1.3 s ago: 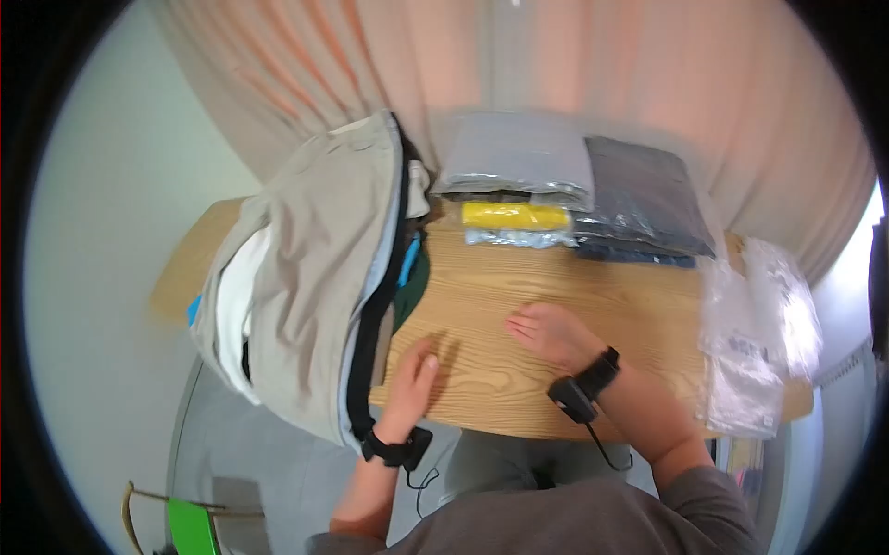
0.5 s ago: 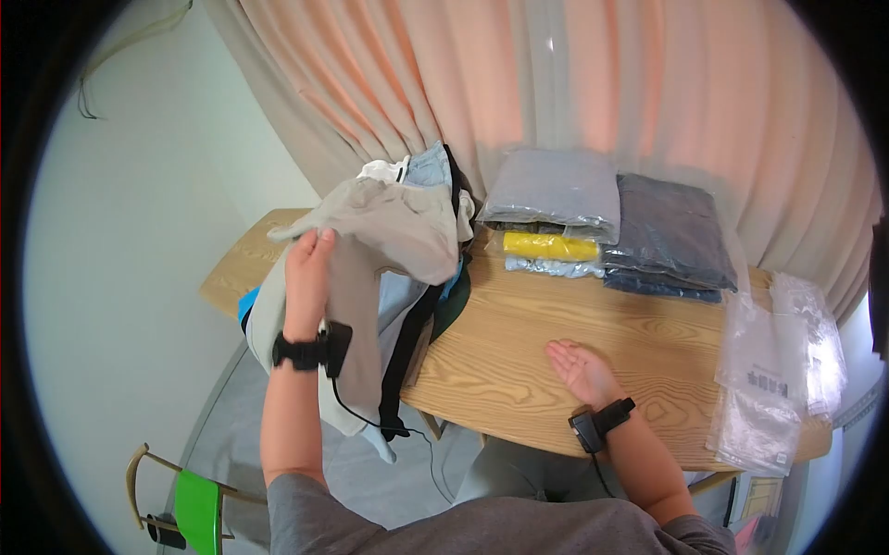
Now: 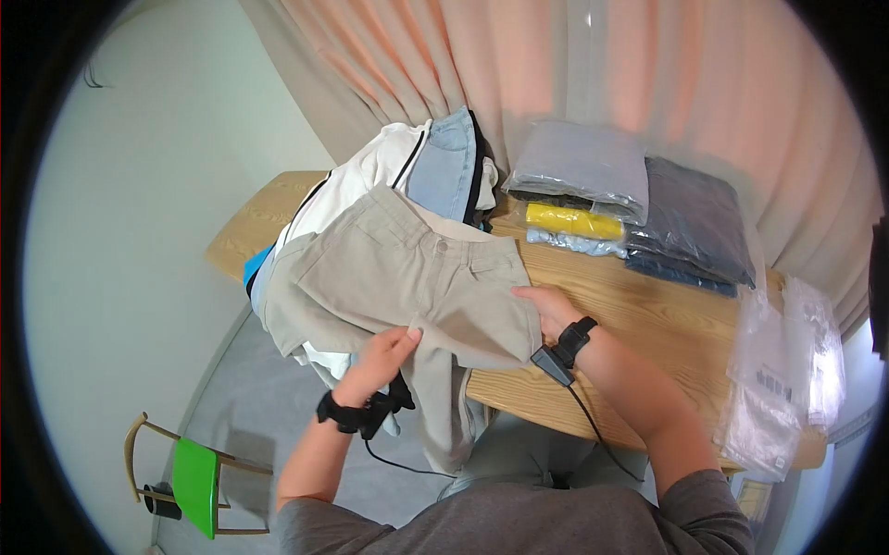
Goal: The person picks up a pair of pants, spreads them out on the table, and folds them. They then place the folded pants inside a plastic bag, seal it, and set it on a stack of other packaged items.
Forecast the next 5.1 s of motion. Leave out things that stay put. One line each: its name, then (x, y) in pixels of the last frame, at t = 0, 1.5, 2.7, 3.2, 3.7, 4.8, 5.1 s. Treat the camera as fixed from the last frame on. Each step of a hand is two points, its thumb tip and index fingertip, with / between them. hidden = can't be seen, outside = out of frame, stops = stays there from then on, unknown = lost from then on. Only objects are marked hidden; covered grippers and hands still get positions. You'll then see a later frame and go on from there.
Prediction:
beige pants: (414, 305) (295, 458) (363, 401) (360, 371) (279, 316) (662, 368) (686, 342)
left hand: (416, 334)/(416, 344) (77, 409)/(77, 387) (302, 396)/(300, 353) (323, 378)/(309, 322) (126, 244)/(121, 206) (83, 195)/(111, 172) (400, 216)/(420, 213)
right hand: (510, 289)/(502, 292) (461, 374)/(411, 354) (383, 371)/(373, 346) (414, 309)/(396, 279) (421, 413)/(428, 344) (786, 439)/(816, 406) (826, 387)/(834, 385)

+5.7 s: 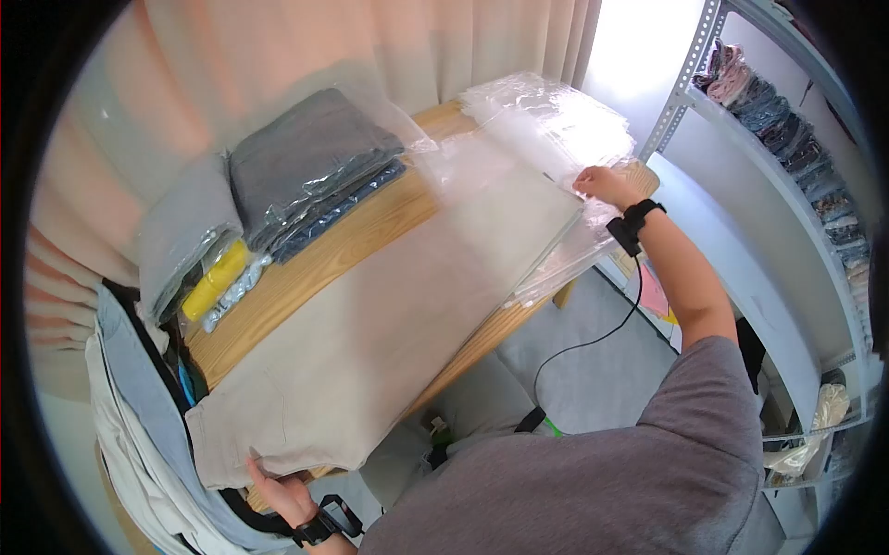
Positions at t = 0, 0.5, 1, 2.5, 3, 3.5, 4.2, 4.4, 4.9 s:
beige pants: (382, 333) (387, 332) (362, 348) (359, 357) (355, 363) (355, 354) (356, 346) (358, 347) (380, 335)
left hand: (246, 459)/(254, 443) (239, 464)/(247, 448) (240, 450)/(244, 433) (373, 459)/(357, 410) (319, 459)/(314, 443) (300, 422)/(298, 426) (359, 427)/(340, 394) (370, 422)/(347, 389) (378, 426)/(357, 391)
right hand: (573, 185)/(580, 187) (564, 205)/(573, 203) (577, 165)/(587, 161) (423, 408)/(380, 395) (463, 349)/(433, 341) (426, 327)/(441, 324) (431, 323)/(443, 320) (440, 324)/(437, 316) (543, 260)/(544, 252)

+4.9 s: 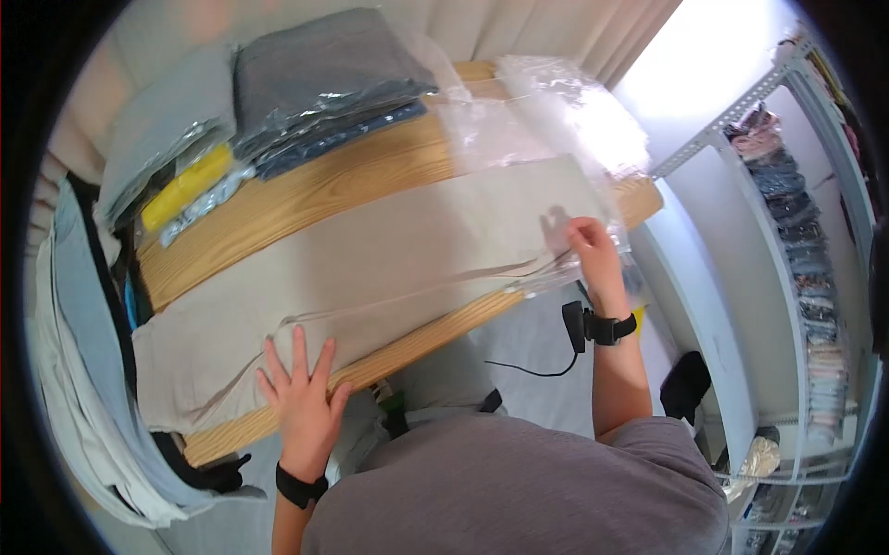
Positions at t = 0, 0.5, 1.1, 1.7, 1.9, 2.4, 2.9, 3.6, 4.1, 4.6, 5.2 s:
beige pants: (368, 284) (381, 273) (376, 277) (337, 292) (335, 294) (329, 297) (318, 303) (306, 308) (296, 317) (288, 323) (296, 318)
right hand: (555, 245)/(557, 238) (594, 201)/(587, 206) (593, 199)/(577, 194) (435, 300)/(405, 273) (429, 290)/(406, 256) (419, 301)/(401, 262) (384, 329)/(366, 292) (459, 295)/(458, 257) (405, 346)/(394, 291) (343, 331)/(320, 292) (321, 374)/(293, 330)

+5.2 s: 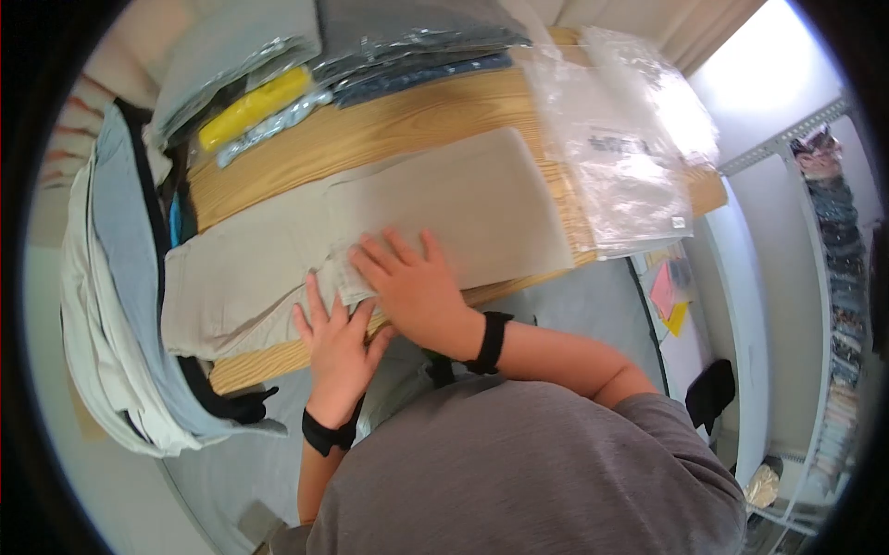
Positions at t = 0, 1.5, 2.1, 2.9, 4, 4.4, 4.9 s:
beige pants: (364, 243) (335, 252) (355, 242) (370, 241) (335, 238) (466, 209) (456, 214)
left hand: (388, 330)/(370, 299) (384, 328)/(365, 294) (372, 315)/(366, 270) (372, 314)/(363, 269) (155, 276)/(160, 257) (445, 293)/(471, 240) (448, 296)/(440, 226)
right hand: (380, 306)/(359, 254) (389, 293)/(355, 261) (491, 253)/(471, 207) (510, 217)/(495, 171) (381, 322)/(360, 279) (380, 324)/(378, 297) (392, 314)/(377, 283)

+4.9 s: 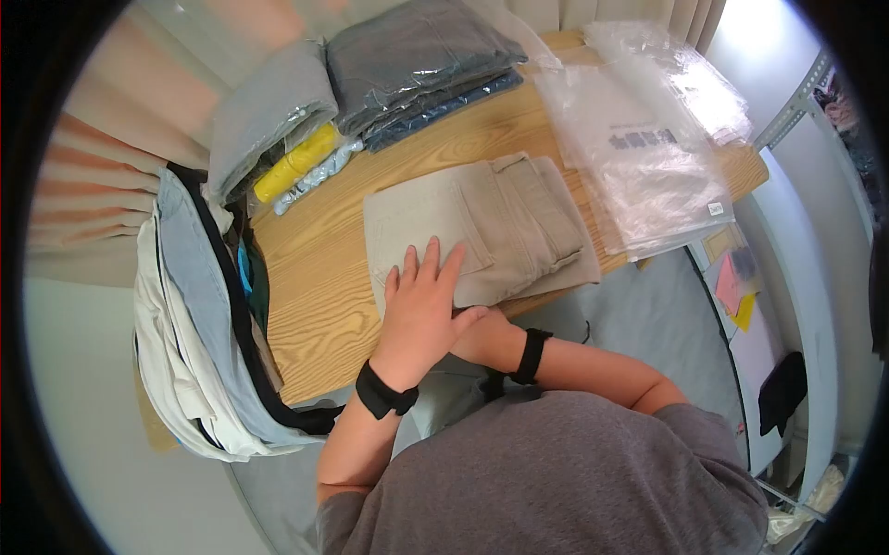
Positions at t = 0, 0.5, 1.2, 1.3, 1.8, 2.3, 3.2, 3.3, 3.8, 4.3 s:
beige pants: (475, 236) (398, 241) (414, 259) (415, 258) (417, 258) (421, 257) (428, 253) (430, 252) (438, 251) (439, 251)
left hand: (475, 310)/(459, 248) (315, 288)/(322, 277) (390, 312)/(381, 300) (393, 310)/(379, 298) (402, 298)/(383, 277) (406, 297)/(386, 272) (417, 294)/(413, 266) stops
right hand: (428, 329)/(415, 303) (438, 318)/(418, 290) (540, 245)/(518, 213) (550, 181)/(541, 159) (538, 161)/(542, 164) (545, 172)/(555, 166) (558, 161)/(556, 158) (559, 159)/(557, 159) (563, 165)/(574, 165) (593, 288)/(554, 261)

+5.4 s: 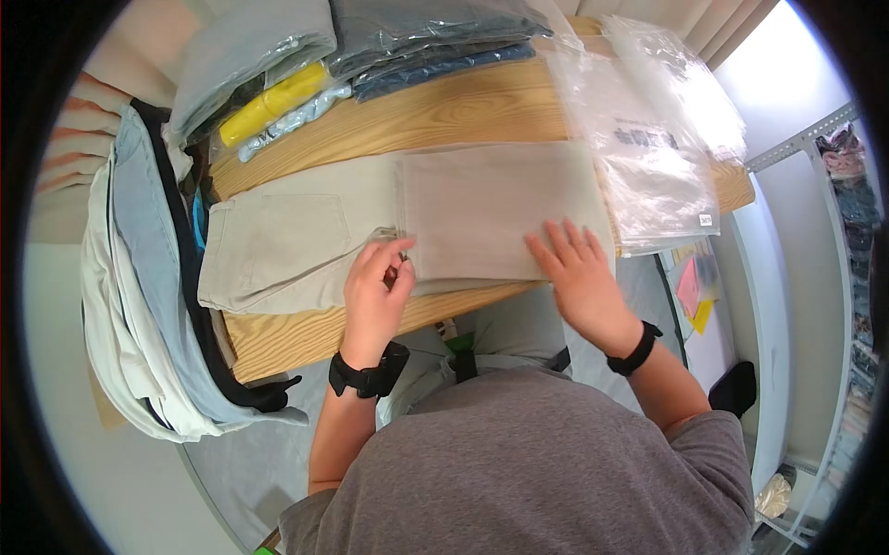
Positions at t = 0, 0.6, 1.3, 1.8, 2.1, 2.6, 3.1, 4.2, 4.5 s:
beige pants: (410, 225) (397, 224) (404, 225) (405, 223) (394, 229) (402, 217) (523, 221) (445, 254) (453, 246)
left hand: (407, 264)/(411, 242) (383, 254)/(378, 226) (402, 264)/(397, 232) (404, 264)/(396, 233) (226, 328)/(210, 326) (215, 230)/(214, 209) (433, 297)/(471, 235) (366, 296)/(349, 242) (368, 295)/(351, 242)
right hand: (567, 272)/(537, 233) (451, 267)/(429, 235) (450, 269)/(430, 238) (442, 276)/(420, 242) (423, 301)/(406, 250) (421, 298)/(412, 250) (427, 292)/(425, 258) (531, 276)/(518, 246) (552, 262)/(539, 233)

